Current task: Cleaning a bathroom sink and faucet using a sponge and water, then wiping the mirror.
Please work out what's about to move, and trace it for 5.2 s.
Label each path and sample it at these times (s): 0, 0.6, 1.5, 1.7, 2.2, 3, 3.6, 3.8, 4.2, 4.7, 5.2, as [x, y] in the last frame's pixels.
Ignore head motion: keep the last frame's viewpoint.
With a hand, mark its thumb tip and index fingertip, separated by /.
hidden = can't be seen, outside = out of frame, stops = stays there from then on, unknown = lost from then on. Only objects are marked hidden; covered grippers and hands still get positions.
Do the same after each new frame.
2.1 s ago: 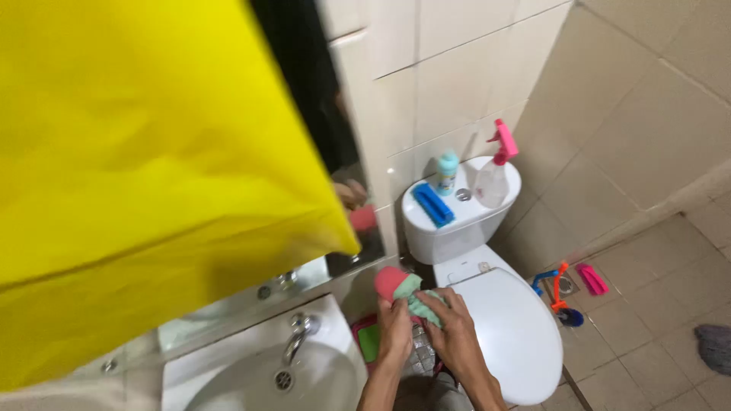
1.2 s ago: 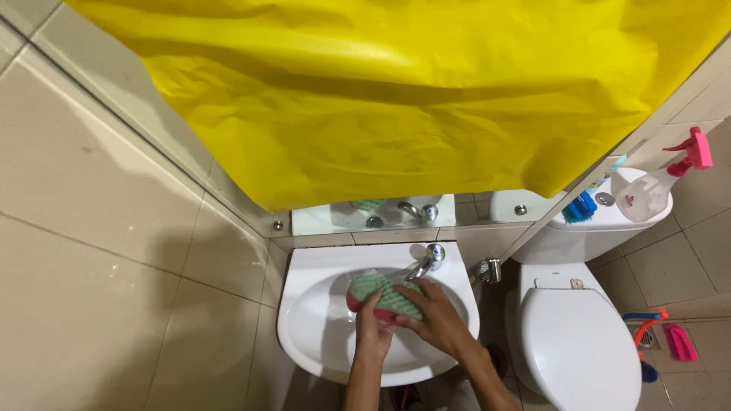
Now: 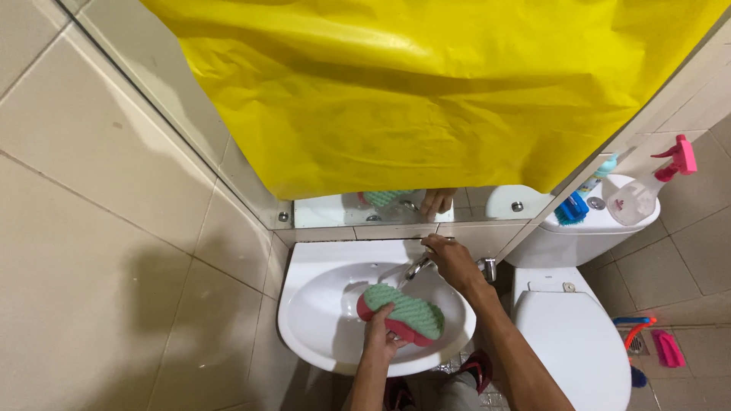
green and pink sponge: [400, 314] [391, 303] [386, 289] [391, 292] [389, 289] [398, 304] [394, 292] [393, 292] [392, 302] stops
left hand: [390, 304]/[392, 306] [390, 304]/[384, 301] [391, 288]/[377, 277] [393, 292]/[388, 275] [386, 285]/[354, 286] [381, 296]/[373, 282] [377, 300]/[364, 285] [384, 293]/[370, 293] [383, 302]/[373, 288] [382, 288]/[389, 291] [380, 296]/[381, 298]
right hand: [429, 253]/[424, 242] [428, 300]/[432, 284] [408, 294]/[405, 290] [407, 307]/[402, 286] [414, 305]/[410, 286] [416, 286]/[410, 282] [402, 302]/[418, 283] [410, 294]/[420, 284] [409, 296]/[406, 297] [393, 298]/[399, 297] [393, 301]/[401, 301]

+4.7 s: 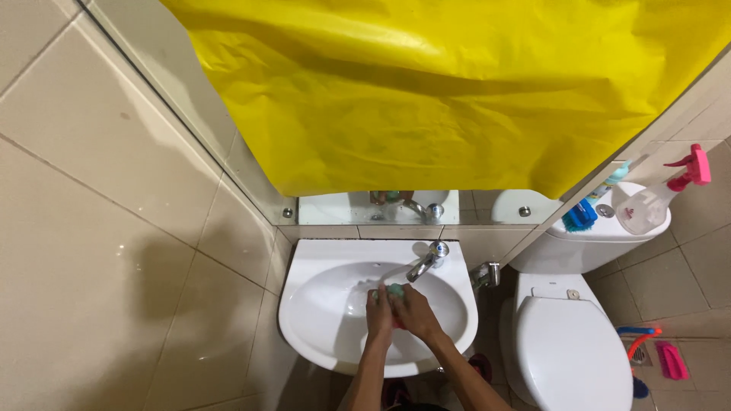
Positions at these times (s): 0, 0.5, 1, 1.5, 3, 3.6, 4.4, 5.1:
chrome handheld bidet sprayer: [491, 273] [491, 273] [491, 273] [491, 273] [504, 262] [513, 259] [512, 297] [506, 313]
left hand: [381, 285]/[388, 289] [378, 292]/[379, 295] [382, 306]/[369, 292] [399, 296]/[403, 287] [502, 272]/[494, 267] [523, 267]/[510, 258] [532, 308]/[513, 299] [511, 328]/[483, 311]
right hand: [392, 295]/[398, 295] [391, 299]/[400, 299] [419, 317]/[410, 303] [402, 305]/[399, 286] [511, 273]/[519, 258] [517, 277]/[516, 259] [511, 311]/[508, 288] [499, 326]/[499, 311]

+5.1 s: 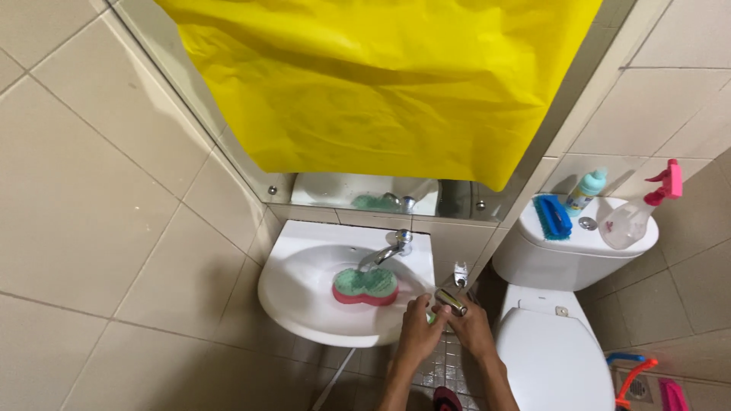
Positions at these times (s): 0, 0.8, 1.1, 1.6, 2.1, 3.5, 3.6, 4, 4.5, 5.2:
chrome handheld bidet sprayer: [450, 301] [469, 281] [467, 287] [450, 290] [431, 297] [427, 369] [434, 368] [430, 373] [485, 368] [503, 362]
left hand: [448, 310]/[428, 296] [443, 278]/[414, 265] [427, 283]/[403, 273] [402, 293]/[402, 288] [395, 299]/[392, 291] [373, 333]/[360, 316] [388, 332]/[377, 316] [362, 327]/[360, 334] [433, 329]/[419, 305] [427, 326]/[430, 297]
right hand: [442, 312]/[445, 299] [454, 288]/[456, 276] [451, 294]/[454, 288] [436, 300]/[440, 300] [417, 306]/[420, 296] [415, 377]/[418, 362] [423, 375]/[425, 363] [418, 380]/[421, 368] [470, 370]/[475, 372] [484, 361]/[487, 360]

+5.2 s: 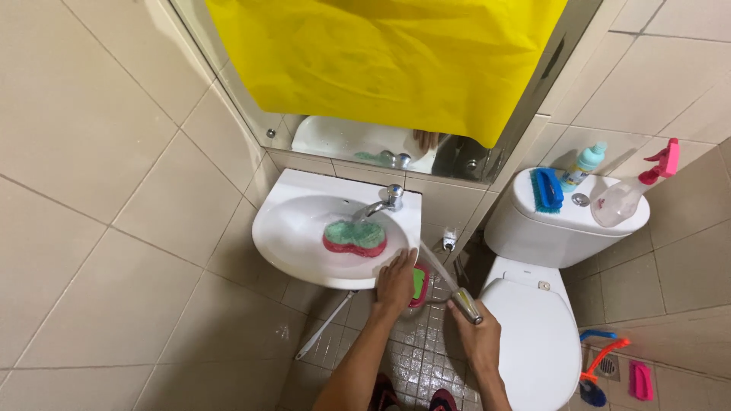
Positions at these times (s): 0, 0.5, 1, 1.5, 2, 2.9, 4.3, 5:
chrome handheld bidet sprayer: [467, 306] [469, 298] [449, 296] [420, 298] [393, 302] [389, 315] [460, 305] [445, 293]
left hand: [405, 275]/[411, 250] [408, 278]/[412, 254] [394, 274]/[392, 281] [366, 274]/[358, 279] [320, 270]/[319, 266] [316, 266]/[308, 276] [402, 267]/[418, 272] [391, 278]/[386, 272]
right hand: [451, 306]/[454, 306] [452, 296]/[458, 306] [432, 297]/[439, 303] [405, 302]/[412, 299] [377, 309]/[383, 301] [376, 320]/[383, 312] [444, 302]/[448, 310] [429, 292]/[435, 299]

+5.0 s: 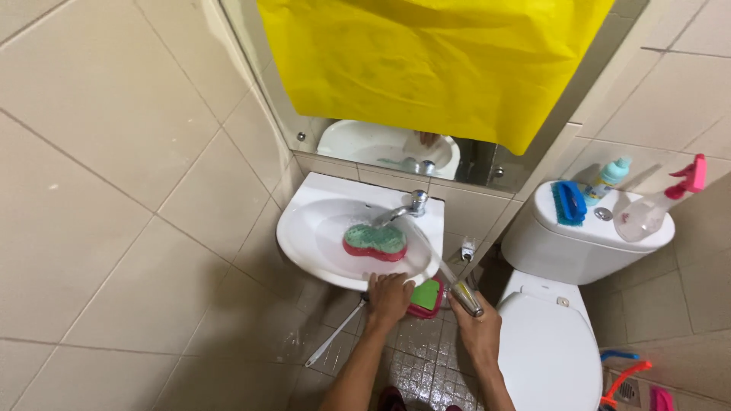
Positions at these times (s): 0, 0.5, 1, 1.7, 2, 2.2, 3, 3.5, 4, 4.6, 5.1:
chrome handheld bidet sprayer: [467, 299] [445, 294] [408, 296] [414, 293] [408, 291] [406, 283] [420, 274] [470, 287] [446, 264] [423, 251] [463, 262]
left hand: [411, 282]/[406, 277] [359, 273]/[355, 278] [359, 271]/[358, 276] [341, 260]/[337, 260] [345, 264]/[340, 278] [346, 265]/[342, 275] [352, 266]/[344, 282] [424, 274]/[419, 268] [462, 281]/[438, 256] [437, 258]/[420, 248] [483, 279]/[464, 257]
right hand: [451, 297]/[456, 304] [428, 295]/[434, 302] [395, 303]/[399, 294] [406, 307]/[408, 293] [402, 303]/[403, 289] [394, 290]/[396, 281] [405, 273]/[413, 276] [453, 286]/[455, 281] [437, 268]/[444, 266] [471, 266]/[463, 245] [448, 219]/[434, 225]

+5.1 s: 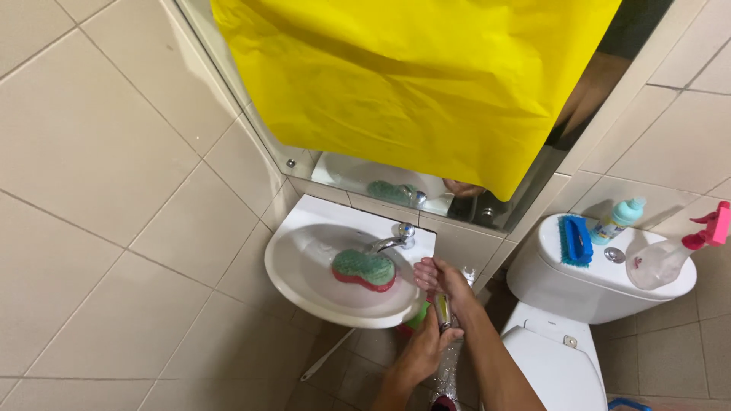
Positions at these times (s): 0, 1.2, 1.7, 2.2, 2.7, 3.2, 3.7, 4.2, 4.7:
chrome handheld bidet sprayer: [442, 309] [448, 312] [429, 281] [435, 267] [460, 269] [486, 264] [494, 266] stops
left hand: [461, 331]/[445, 303] [467, 335]/[438, 305] [443, 295]/[427, 284] [448, 304]/[437, 282] [412, 257]/[392, 229] [420, 249]/[402, 212] [417, 233]/[404, 222] stops
right hand: [436, 257]/[422, 262] [424, 238]/[414, 251] [437, 295]/[435, 276] [434, 277]/[429, 274] [443, 281]/[454, 292] [469, 273]/[475, 282] [479, 275]/[482, 283] stops

